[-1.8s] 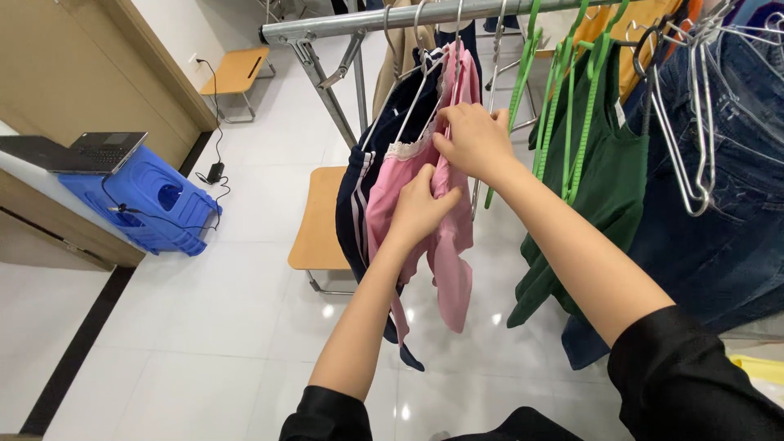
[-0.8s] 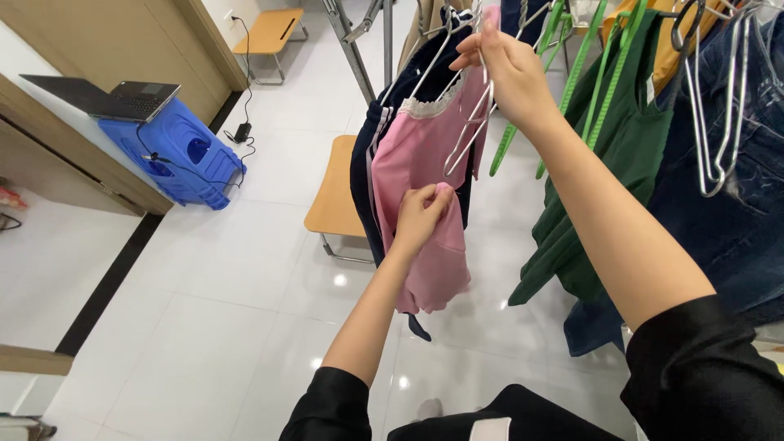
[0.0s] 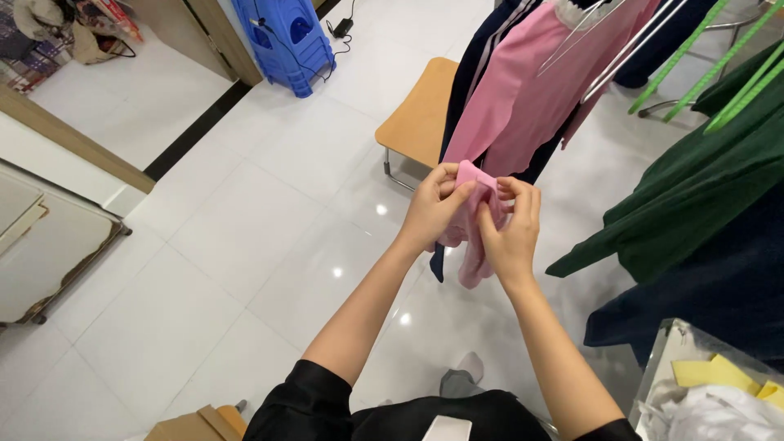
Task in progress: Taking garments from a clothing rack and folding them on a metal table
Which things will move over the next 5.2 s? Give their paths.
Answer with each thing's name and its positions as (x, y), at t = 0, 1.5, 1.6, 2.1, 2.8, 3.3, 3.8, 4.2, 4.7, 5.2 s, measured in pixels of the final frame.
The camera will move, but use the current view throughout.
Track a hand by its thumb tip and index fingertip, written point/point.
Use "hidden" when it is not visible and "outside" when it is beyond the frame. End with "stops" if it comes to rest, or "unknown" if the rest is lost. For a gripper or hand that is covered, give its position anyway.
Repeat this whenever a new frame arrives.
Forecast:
pink short-sleeved T-shirt: (474, 220) (389, 322) (385, 326) (359, 370) (329, 374) (324, 380) (378, 380) (518, 414) outside outside
left hand: (472, 188)/(472, 175) (320, 338)/(311, 335) (313, 342)/(311, 339) (301, 315)/(292, 325) (333, 342)/(338, 329) (338, 351)/(337, 317) (404, 361)/(422, 353) (517, 371)/(528, 367) outside outside
right hand: (480, 204)/(498, 183) (469, 279)/(458, 276) (475, 287)/(464, 284) (430, 315)/(427, 317) (335, 345)/(338, 345) (334, 335)/(332, 332) (403, 357)/(438, 333) (528, 376)/(549, 375) outside outside

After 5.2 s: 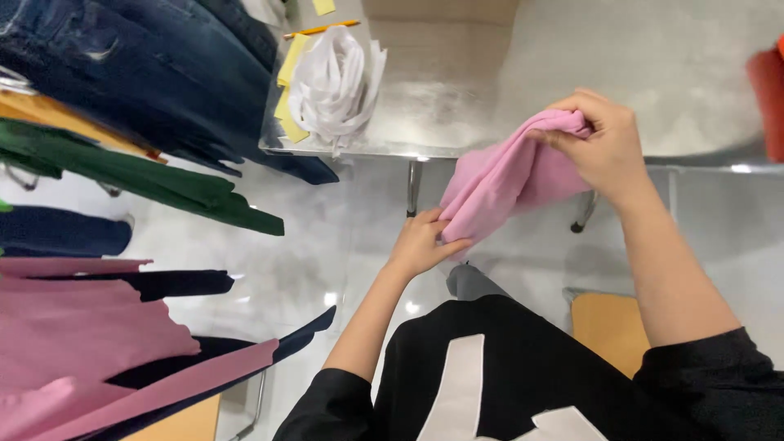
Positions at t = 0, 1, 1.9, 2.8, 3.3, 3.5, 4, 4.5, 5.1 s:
pink short-sleeved T-shirt: (508, 178) (656, 225) (590, 235) (517, 220) (587, 215) (625, 204) (717, 167) outside (677, 42)
left hand: (469, 244)/(452, 236) (528, 259)/(514, 255) (480, 220)/(480, 224) (457, 193)/(432, 197) (491, 213)/(487, 211) (483, 178)/(481, 173) (515, 111)/(513, 114) outside (573, 1)/outside
right hand: (526, 135)/(539, 126) (772, 197)/(780, 182) (716, 216)/(715, 196) (653, 200)/(652, 180) (770, 157)/(771, 145) outside outside outside (624, 128)/(625, 121)

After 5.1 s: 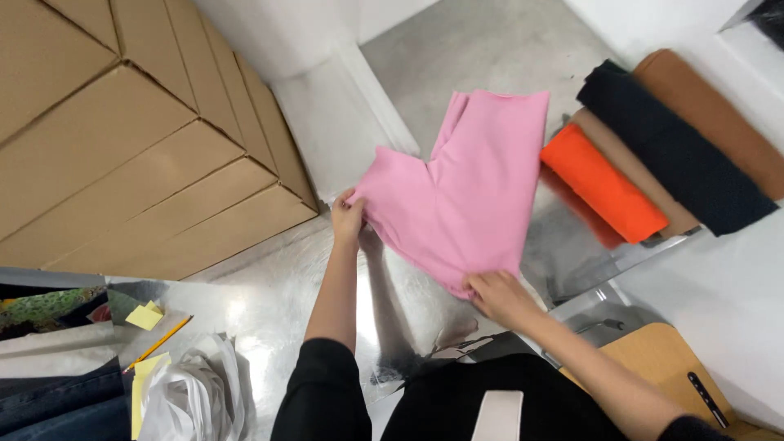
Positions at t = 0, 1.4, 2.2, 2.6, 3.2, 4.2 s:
pink short-sleeved T-shirt: (466, 196) (371, 293) (394, 301) (397, 298) (378, 296) (423, 278)
left hand: (366, 196)/(355, 190) (319, 284)/(325, 268) (396, 272)/(388, 253) (397, 258)/(384, 250) (349, 290)/(335, 276) (400, 311)/(361, 288)
right hand: (471, 295)/(468, 287) (417, 226)/(407, 220) (454, 248)/(447, 230) (441, 230)/(430, 209) (401, 274)/(387, 254) (455, 244)/(459, 223)

